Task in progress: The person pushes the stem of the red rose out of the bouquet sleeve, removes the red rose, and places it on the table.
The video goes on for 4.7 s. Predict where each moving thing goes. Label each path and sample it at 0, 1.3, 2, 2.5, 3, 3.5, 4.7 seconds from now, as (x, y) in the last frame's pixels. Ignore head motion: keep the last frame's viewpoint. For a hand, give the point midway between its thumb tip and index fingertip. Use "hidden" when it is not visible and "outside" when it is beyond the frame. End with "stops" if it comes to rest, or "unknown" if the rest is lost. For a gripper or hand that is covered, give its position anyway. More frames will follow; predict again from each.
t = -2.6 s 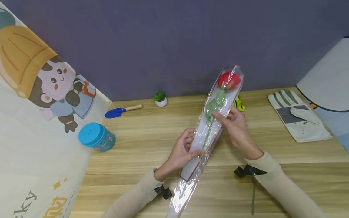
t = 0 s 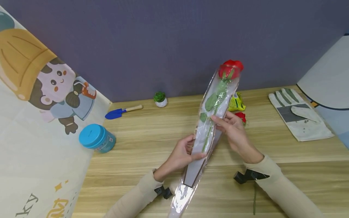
large red rose with leaves: (219, 96) (216, 98) (218, 100) (218, 100) (219, 100) (215, 98) (224, 88)

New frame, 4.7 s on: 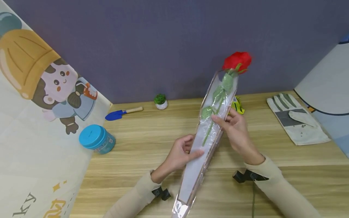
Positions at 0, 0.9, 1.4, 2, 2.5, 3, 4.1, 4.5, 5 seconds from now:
large red rose with leaves: (224, 91) (221, 92) (220, 96) (222, 97) (221, 99) (220, 96) (236, 87) (234, 88) (226, 95)
white clear-front bouquet sleeve: (206, 133) (206, 129) (206, 132) (208, 134) (206, 137) (203, 140) (208, 136) (207, 135) (201, 142)
left hand: (205, 147) (204, 135) (205, 138) (208, 141) (208, 143) (207, 141) (208, 143) (205, 136) (201, 133)
right hand: (217, 111) (214, 113) (221, 105) (225, 102) (221, 107) (215, 114) (227, 104) (225, 104) (218, 109)

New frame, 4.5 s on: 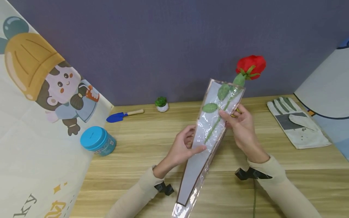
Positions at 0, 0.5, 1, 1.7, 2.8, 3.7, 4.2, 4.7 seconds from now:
large red rose with leaves: (234, 91) (226, 98) (225, 100) (231, 102) (255, 94) (284, 98) (300, 101) (279, 126)
white clear-front bouquet sleeve: (207, 137) (202, 144) (200, 145) (203, 146) (199, 146) (182, 147) (174, 147) (168, 151)
left hand: (205, 138) (202, 135) (202, 136) (204, 139) (198, 145) (183, 144) (175, 142) (170, 141)
right hand: (225, 107) (219, 111) (220, 113) (247, 97) (269, 85) unknown

